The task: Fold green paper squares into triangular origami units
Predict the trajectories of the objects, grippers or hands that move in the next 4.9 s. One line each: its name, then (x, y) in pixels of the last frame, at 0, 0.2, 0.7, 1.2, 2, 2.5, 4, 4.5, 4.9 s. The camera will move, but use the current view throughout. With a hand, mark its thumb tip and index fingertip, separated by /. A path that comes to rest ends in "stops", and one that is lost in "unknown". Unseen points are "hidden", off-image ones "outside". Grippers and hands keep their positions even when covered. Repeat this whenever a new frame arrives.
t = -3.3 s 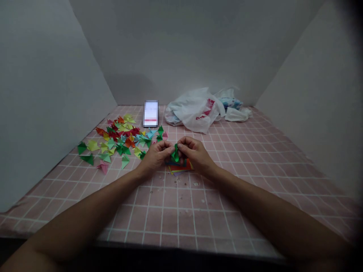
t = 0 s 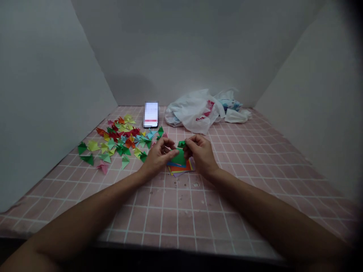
folded green origami paper: (181, 144) (178, 148) (175, 148) (173, 147) (175, 151) (175, 153) stops
left hand: (179, 151)/(174, 146) (180, 153)/(173, 146) (177, 149)/(172, 145) (174, 146)/(169, 144) (177, 148)/(173, 149) (178, 152)/(173, 149) (176, 150)/(174, 150) (177, 152)/(174, 151) (178, 151)/(176, 154)
right hand: (185, 139)/(189, 144) (182, 143)/(186, 147) (176, 149)/(181, 154) (175, 148)/(180, 158) (176, 147)/(179, 150) stops

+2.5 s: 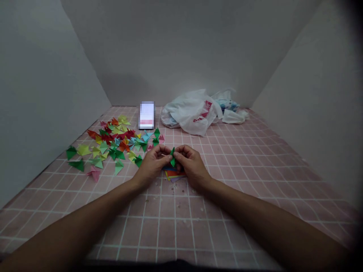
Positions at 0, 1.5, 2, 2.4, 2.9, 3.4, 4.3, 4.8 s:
left hand: (175, 156)/(170, 153) (173, 154)/(170, 154) (174, 156)/(171, 154) (175, 156)/(173, 158) (175, 154)/(174, 160) (174, 153)/(172, 159) (172, 152)/(170, 157) (171, 151)/(169, 155)

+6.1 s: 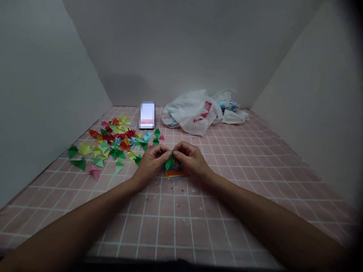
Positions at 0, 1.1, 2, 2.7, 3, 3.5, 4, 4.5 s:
folded green origami paper: (170, 160) (174, 151) (167, 152) (170, 154) (170, 153) (171, 153) (171, 151) (169, 150)
left hand: (173, 152)/(170, 156) (173, 153)/(166, 146) (167, 150)/(163, 141) (168, 152)/(167, 141) (170, 151)/(166, 148) (170, 151)/(166, 148) (170, 154)/(169, 146) (172, 153)/(169, 150)
right hand: (172, 153)/(175, 155) (177, 142)/(181, 148) (170, 153)/(173, 158) (170, 153)/(174, 160) (171, 154)/(174, 160) (172, 154)/(175, 161) (172, 153)/(175, 160) (170, 154)/(175, 157)

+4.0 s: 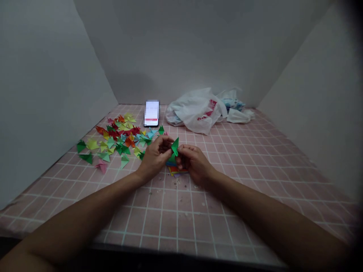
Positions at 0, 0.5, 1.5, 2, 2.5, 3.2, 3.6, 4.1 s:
left hand: (174, 150)/(173, 143) (176, 150)/(173, 146) (174, 150)/(172, 148) (175, 150)/(171, 144) (174, 145)/(173, 150) (180, 150)/(176, 155) (182, 155)/(176, 161) (182, 154)/(176, 159)
right hand: (176, 149)/(179, 156) (174, 150)/(179, 153) (178, 151)/(179, 149) (176, 148)/(179, 150) (175, 150)/(178, 150) (178, 145)/(181, 150) (179, 143)/(183, 150) (181, 142)/(185, 148)

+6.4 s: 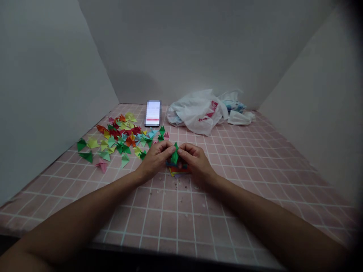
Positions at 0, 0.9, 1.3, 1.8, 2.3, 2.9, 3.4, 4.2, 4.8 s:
left hand: (177, 147)/(174, 155) (177, 145)/(171, 154) (174, 141)/(168, 154) (182, 154)/(175, 159) (176, 142)/(170, 147) (174, 141)/(171, 147) (179, 147)/(174, 152) stops
right hand: (175, 149)/(178, 156) (171, 155)/(176, 159) (171, 155)/(177, 160) (178, 146)/(181, 152) (179, 144)/(182, 150) (177, 149)/(182, 153) (178, 146)/(181, 153) (176, 149)/(180, 156) (177, 149)/(180, 157)

